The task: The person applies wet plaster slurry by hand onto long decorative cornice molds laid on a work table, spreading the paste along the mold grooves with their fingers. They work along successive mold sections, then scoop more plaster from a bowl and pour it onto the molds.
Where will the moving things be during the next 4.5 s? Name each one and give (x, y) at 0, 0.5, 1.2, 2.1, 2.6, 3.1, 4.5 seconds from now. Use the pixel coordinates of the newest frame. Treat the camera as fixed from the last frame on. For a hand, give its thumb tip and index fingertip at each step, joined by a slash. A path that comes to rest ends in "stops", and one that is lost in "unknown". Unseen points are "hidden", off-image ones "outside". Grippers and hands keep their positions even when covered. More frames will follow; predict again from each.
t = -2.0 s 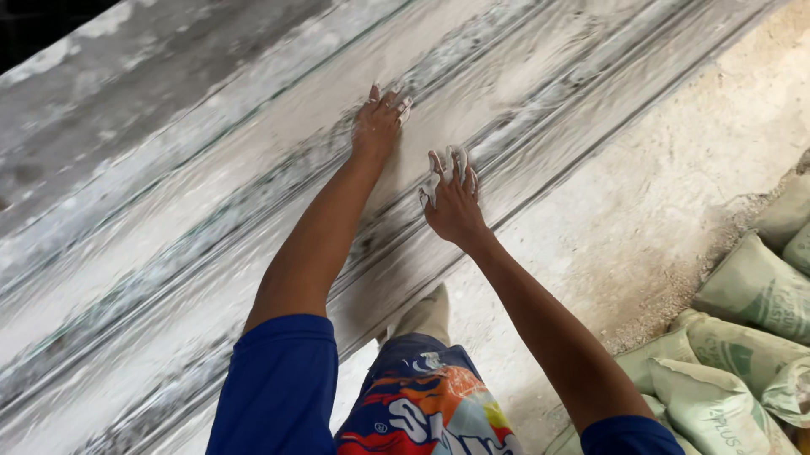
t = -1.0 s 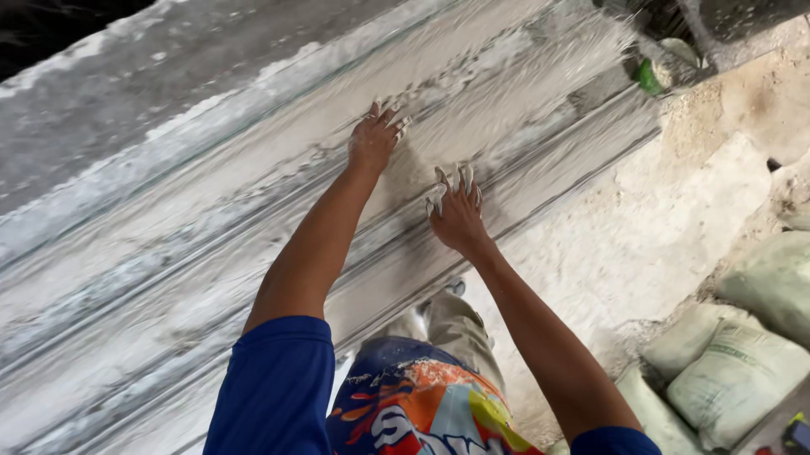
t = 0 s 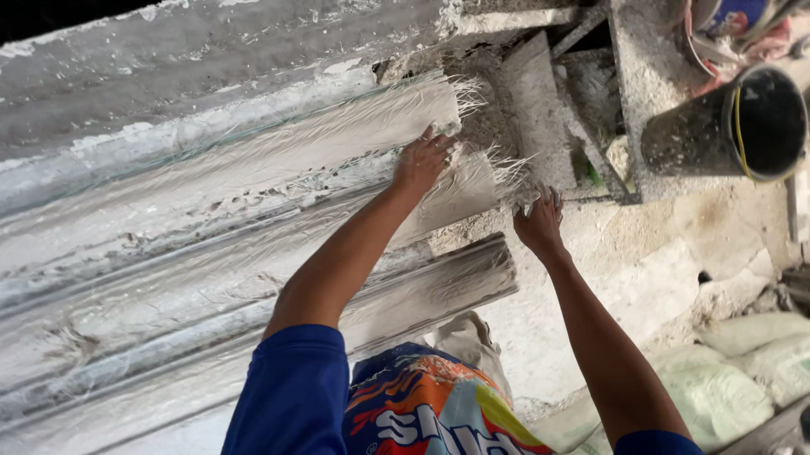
tuft of plaster-coated fibers: (509, 169) (529, 146) (458, 164) (492, 168) (478, 155) (524, 166) hidden
left hand: (440, 163)/(457, 147) (512, 149)/(544, 122) (383, 205)/(387, 197) (368, 222)/(351, 210) (481, 209)/(472, 166) (474, 189)/(470, 177) (441, 244)/(411, 238)
right hand: (514, 205)/(530, 179) (504, 172)/(500, 144) (457, 173)/(442, 163) (437, 201)/(427, 176) (485, 154)/(482, 162) (519, 177)/(503, 172) (467, 216)/(428, 186)

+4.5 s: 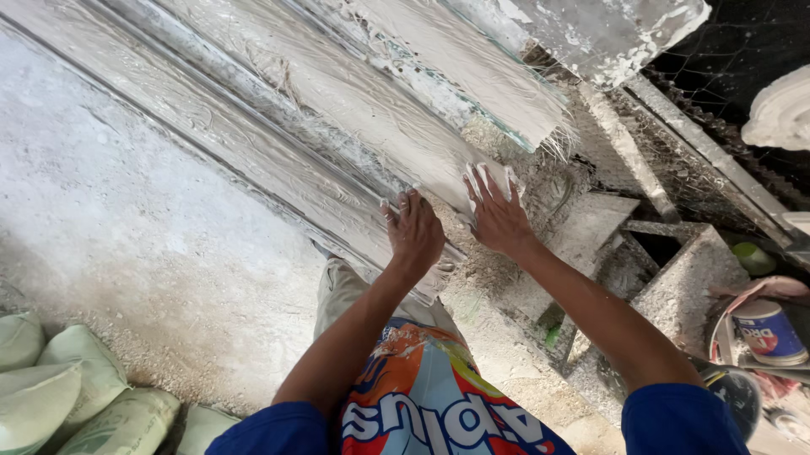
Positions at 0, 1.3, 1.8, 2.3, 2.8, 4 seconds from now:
left hand: (431, 225)/(417, 197) (341, 142)/(322, 112) (274, 86)/(256, 63) (170, 12)/outside outside outside
right hand: (469, 232)/(470, 179) (342, 124)/(333, 74) (275, 63)/(254, 13) outside outside outside

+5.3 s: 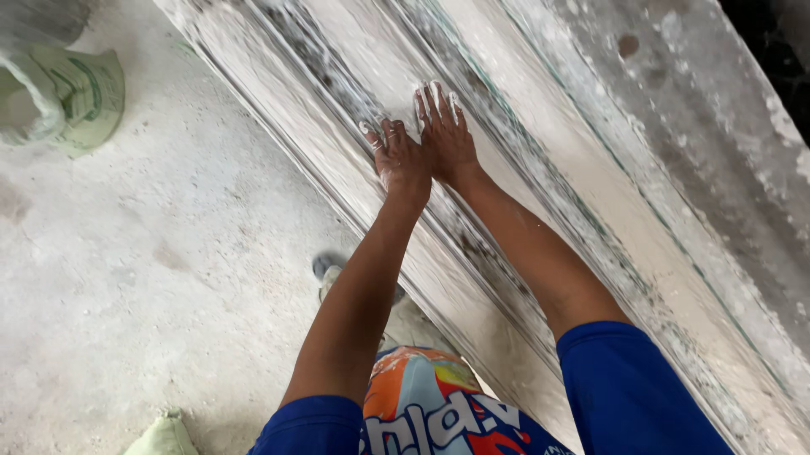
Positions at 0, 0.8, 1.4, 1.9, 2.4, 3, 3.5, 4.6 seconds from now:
left hand: (412, 167)/(404, 136) outside outside (565, 271)/(544, 255) outside outside outside outside
right hand: (416, 140)/(420, 91) (337, 30)/outside (406, 112)/(444, 84) (539, 280)/(574, 253) (673, 444)/(711, 422) outside outside outside

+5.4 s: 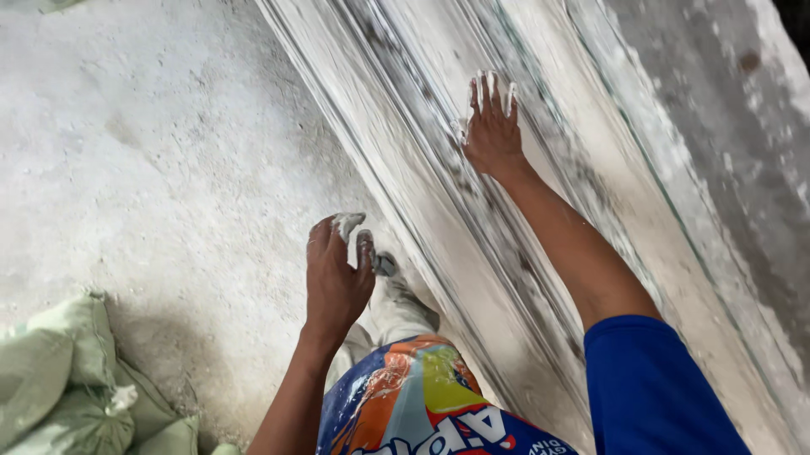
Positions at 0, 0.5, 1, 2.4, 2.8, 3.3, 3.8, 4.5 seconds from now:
left hand: (364, 242)/(358, 218) outside outside outside outside outside/(521, 15) (607, 167)/(624, 185) (723, 394)/(744, 413)
right hand: (463, 134)/(477, 80) outside outside outside outside (487, 40)/(537, 43) (584, 200)/(632, 213) (699, 430)/(747, 445)

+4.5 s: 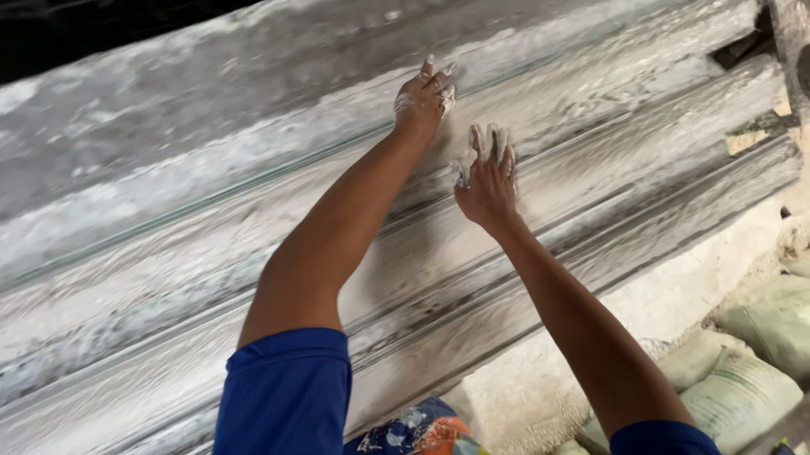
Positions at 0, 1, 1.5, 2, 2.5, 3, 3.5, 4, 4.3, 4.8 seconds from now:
tuft of plaster-coated fibers: hidden (692, 27) outside (670, 13) (703, 25) hidden hidden hidden hidden hidden
left hand: (432, 116)/(458, 94) outside outside (703, 61)/(690, 20) (675, 30)/(670, 29) (647, 43)/(613, 52) (702, 57)/(685, 44) (654, 78)/(649, 88) (659, 87)/(641, 97) (574, 109)/(552, 113)
right hand: (455, 171)/(475, 126) (707, 28)/outside (720, 11)/outside outside (703, 35)/(681, 31) (652, 47)/(643, 27) (656, 34)/(642, 12) (666, 43)/(655, 21) (666, 45)/(642, 30) (560, 83)/(531, 74)

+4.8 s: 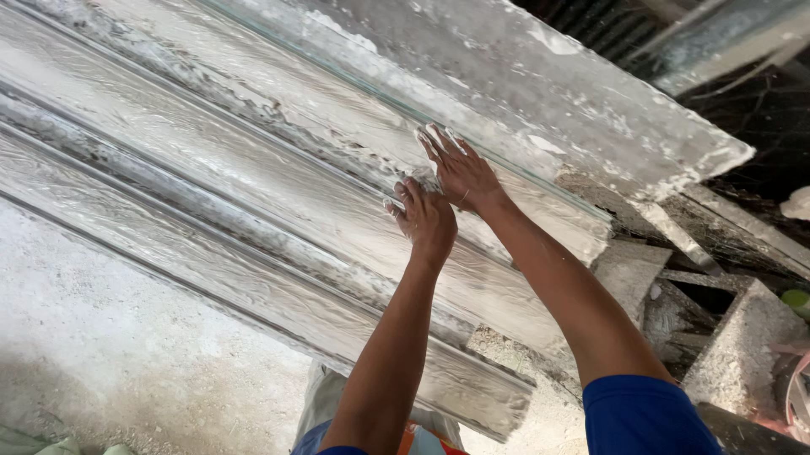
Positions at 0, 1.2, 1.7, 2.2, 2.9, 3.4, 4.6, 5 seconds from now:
left hand: (439, 204)/(429, 196) (354, 150)/(339, 127) (300, 122)/(288, 105) (181, 58)/(176, 45) (102, 23)/(111, 23) outside outside outside
right hand: (439, 169)/(420, 135) (344, 126)/(324, 83) (291, 89)/(264, 46) (164, 30)/outside (129, 3)/outside outside outside outside

